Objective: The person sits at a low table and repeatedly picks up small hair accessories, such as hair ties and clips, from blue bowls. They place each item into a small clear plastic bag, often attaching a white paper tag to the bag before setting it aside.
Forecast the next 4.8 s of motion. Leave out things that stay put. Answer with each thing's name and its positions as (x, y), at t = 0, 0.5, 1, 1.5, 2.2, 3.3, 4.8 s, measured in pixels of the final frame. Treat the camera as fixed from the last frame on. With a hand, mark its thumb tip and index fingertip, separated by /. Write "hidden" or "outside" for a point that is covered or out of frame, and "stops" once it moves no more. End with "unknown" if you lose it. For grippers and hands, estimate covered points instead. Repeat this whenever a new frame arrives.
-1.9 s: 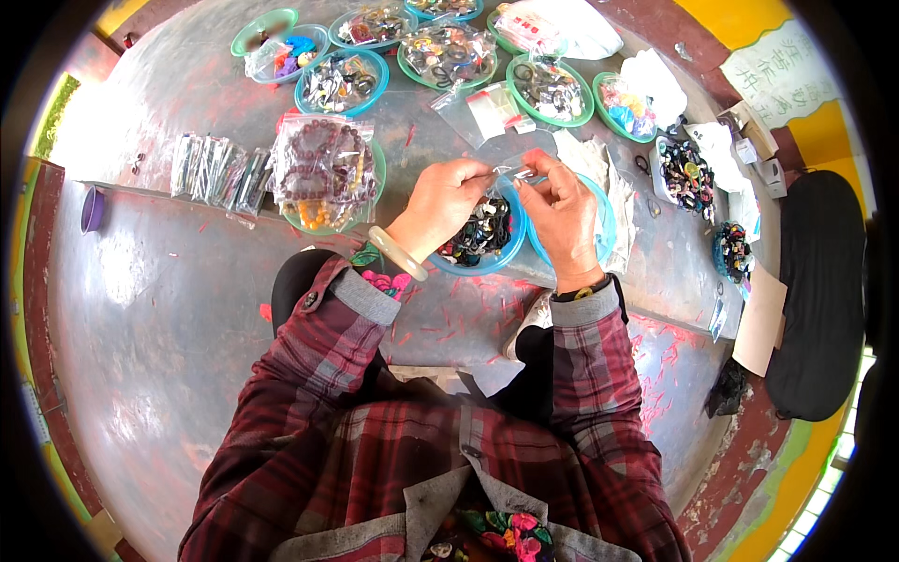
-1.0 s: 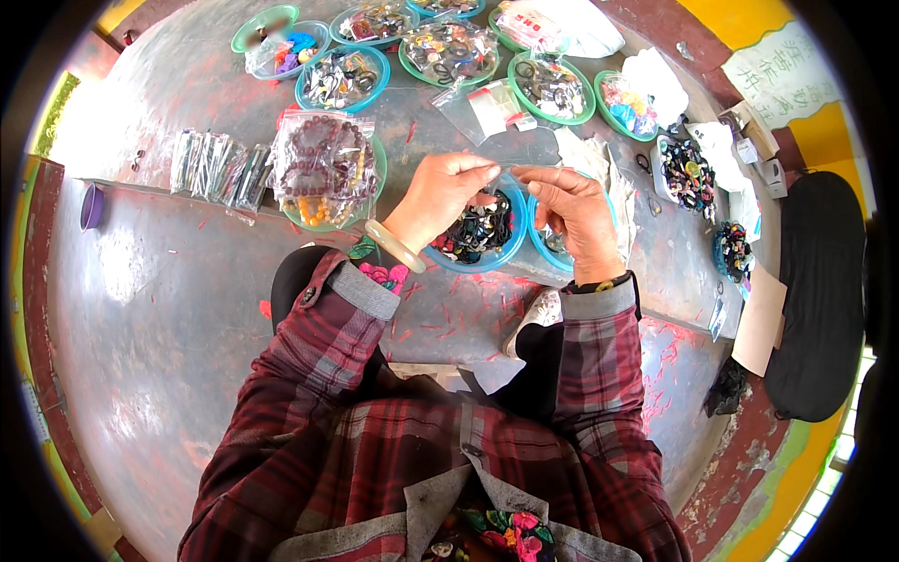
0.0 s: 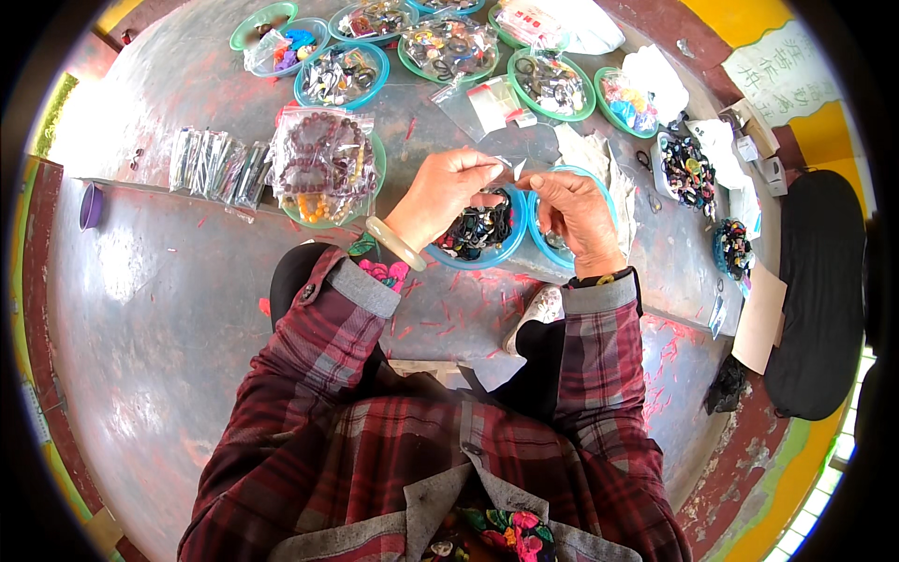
small clear plastic bag: (508, 171) (506, 178) (506, 171) (507, 152) (495, 169) (479, 161) (464, 140)
thin red peel-off strip: hidden hidden hidden hidden (490, 160) (483, 137) (463, 115)
left hand: (492, 166)/(503, 166) (488, 163)/(499, 166) (492, 160)/(501, 167) (476, 151)/(486, 154) (491, 160)/(489, 154) (472, 149)/(475, 148) (449, 131)/(457, 131)
right hand: (537, 179)/(522, 183) (543, 171)/(520, 173) (549, 169)/(521, 177) (542, 174)/(533, 162) (510, 190)/(499, 180) (546, 547)/(534, 530) (512, 213)/(517, 218)

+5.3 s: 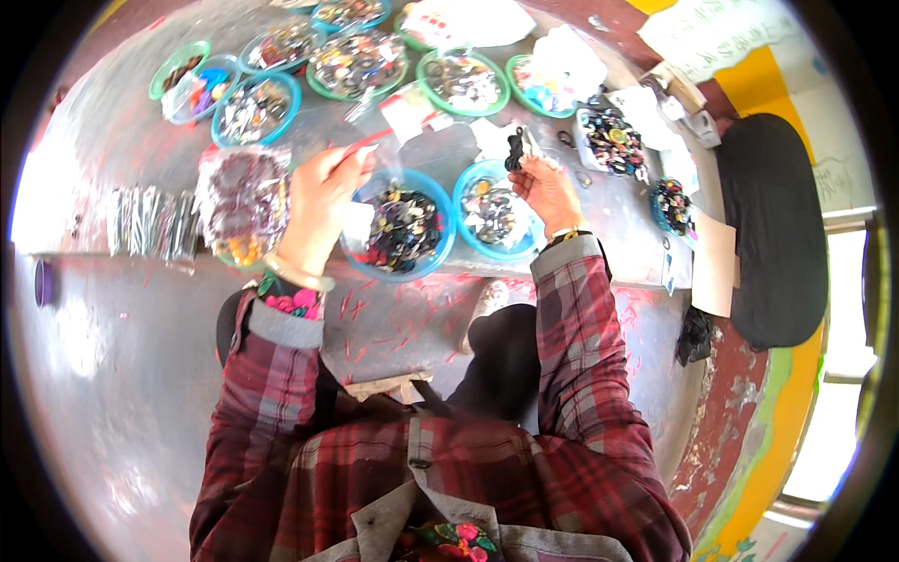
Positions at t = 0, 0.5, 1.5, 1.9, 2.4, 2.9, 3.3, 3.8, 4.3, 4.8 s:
small clear plastic bag: (371, 176) (389, 187) (377, 165) (375, 164) (378, 162) (387, 177) (401, 194) (407, 198) (409, 204) (409, 207)
black ring hair tie: hidden hidden hidden hidden (440, 226) (445, 165) (445, 154) (417, 177) (417, 185) (420, 188)
black knotted hair accessory: (515, 149) (581, 199) hidden hidden hidden hidden hidden hidden hidden hidden
thin red peel-off strip: (365, 143) (389, 156) (374, 136) (371, 136) (373, 134) (386, 150) (400, 169) hidden hidden hidden
left hand: (362, 154)/(369, 151) (382, 164)/(386, 166) (365, 149)/(375, 147) (364, 151)/(369, 152) (362, 152)/(366, 151) (375, 162)/(384, 162) (392, 180)/(396, 183) (402, 193)/(393, 194) (401, 198)/(398, 195) (399, 192)/(405, 189)
right hand: (527, 161)/(523, 161) (584, 210)/(579, 212) (443, 190)/(440, 198) (437, 225)/(441, 227) (441, 208)/(444, 214) (474, 164)/(468, 156) (474, 154)/(471, 136) (445, 175)/(439, 163) (446, 175)/(434, 167) (443, 175)/(432, 170)

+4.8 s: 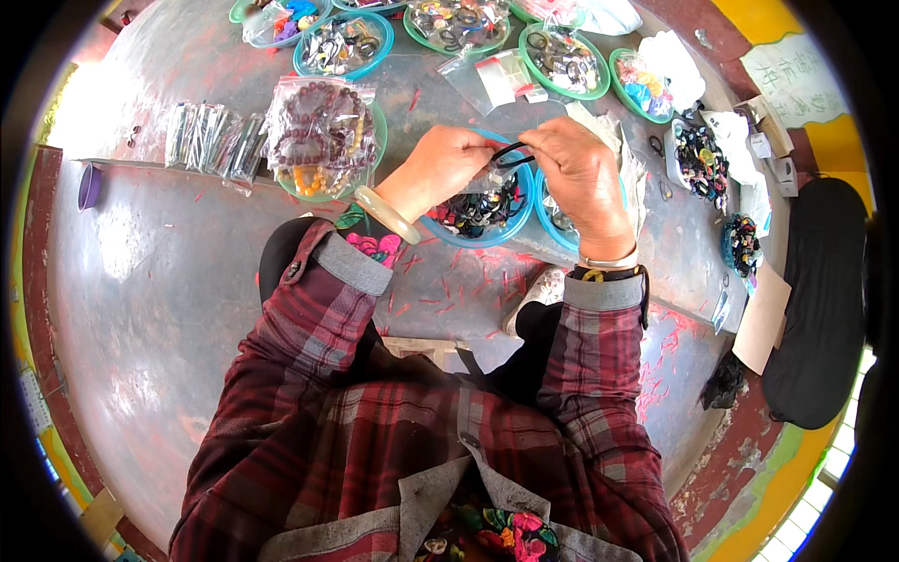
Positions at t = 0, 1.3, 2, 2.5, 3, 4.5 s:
small clear plastic bag: (497, 171) (504, 144) (504, 143) (504, 136) (501, 133) (498, 152)
thin red peel-off strip: hidden (511, 109) (506, 100) (507, 96) (500, 90) hidden
left hand: (489, 154)/(494, 153) (481, 113)/(503, 117) (481, 122)/(493, 125) (481, 119)/(498, 123) (470, 113)/(486, 109) (496, 135)/(506, 134)
right hand: (541, 147)/(531, 138) (527, 139)/(526, 133) (528, 128)/(521, 125) (534, 125)/(525, 126) (523, 124)/(522, 125) (511, 136)/(511, 124)

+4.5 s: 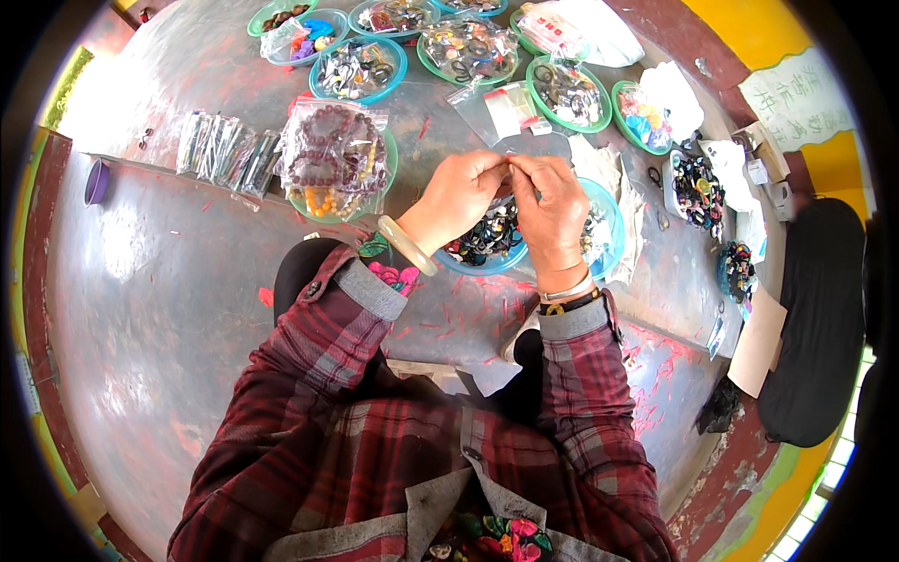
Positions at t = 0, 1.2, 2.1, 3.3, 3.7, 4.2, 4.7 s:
small clear plastic bag: (506, 185) (503, 203) (506, 205) (506, 205) (514, 199) stops
left hand: (504, 169)/(513, 167) (496, 186)/(508, 179) (500, 184)/(509, 177) (498, 191)/(500, 186) (501, 182)/(508, 176) (497, 188)/(505, 181) (502, 184)/(512, 176)
right hand: (518, 171)/(519, 160) (520, 180)/(519, 178) (521, 179)/(521, 176) (519, 180)/(519, 180) (533, 180)/(532, 176) (519, 182)/(520, 179) (537, 181)/(538, 180)

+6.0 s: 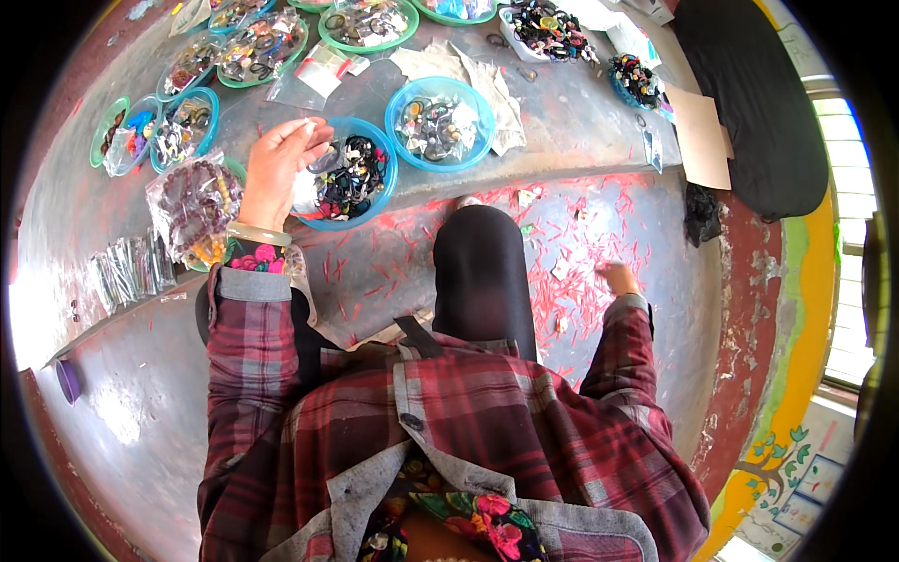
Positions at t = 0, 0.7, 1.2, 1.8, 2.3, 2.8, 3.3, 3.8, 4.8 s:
small clear plastic bag: hidden (303, 176) (299, 174) (305, 144) (314, 142) (324, 153) (324, 158) (324, 156) (320, 151)
black ring hair tie: hidden (309, 163) (308, 165) (307, 154) (317, 155) (328, 161) (327, 163) (326, 160) (323, 156)
right hand: (600, 278)/(598, 268) (612, 223)/(592, 224) (602, 212)/(584, 212) (318, 123)/(318, 117) (333, 111)/(330, 117) (333, 122)/(330, 119) (335, 121)/(326, 117) (338, 124)/(325, 122) (326, 122)/(326, 121)

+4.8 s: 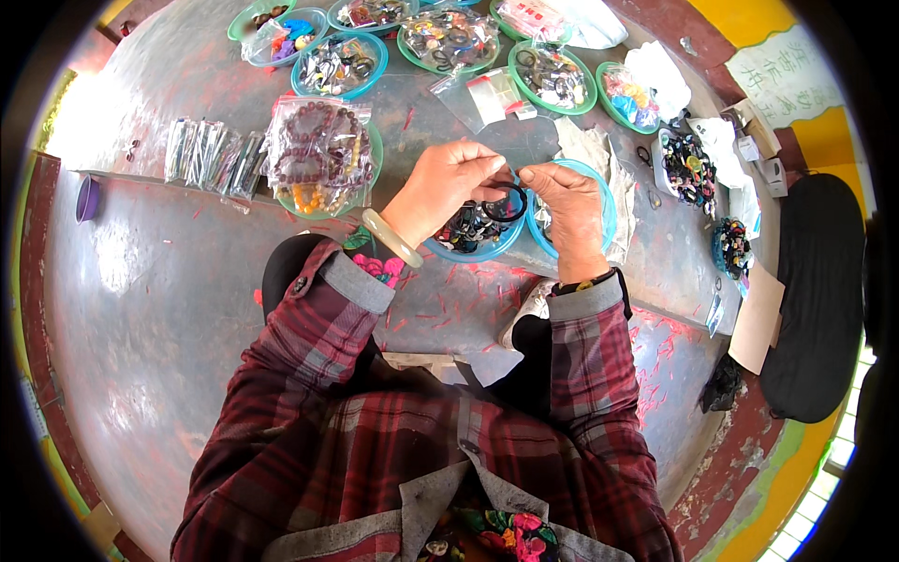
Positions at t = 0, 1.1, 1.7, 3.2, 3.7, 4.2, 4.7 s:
small clear plastic bag: (503, 195) (507, 220) (511, 183) (504, 162) (508, 157) (506, 177) (504, 181)
black ring hair tie: (503, 201) (508, 223) (514, 188) (501, 163) (509, 156) (503, 175) (505, 179)
left hand: (495, 160)/(507, 164) (510, 190)/(507, 194) (491, 159)/(494, 167) (471, 141)/(482, 145) (472, 136)/(484, 143) (489, 153)/(498, 163) (492, 155)/(501, 166)
right hand: (525, 174)/(522, 172) (519, 183)/(522, 184) (534, 170)/(528, 173) (541, 162)/(535, 171) (541, 163)/(536, 171) (537, 166)/(530, 174) (529, 168)/(527, 174)

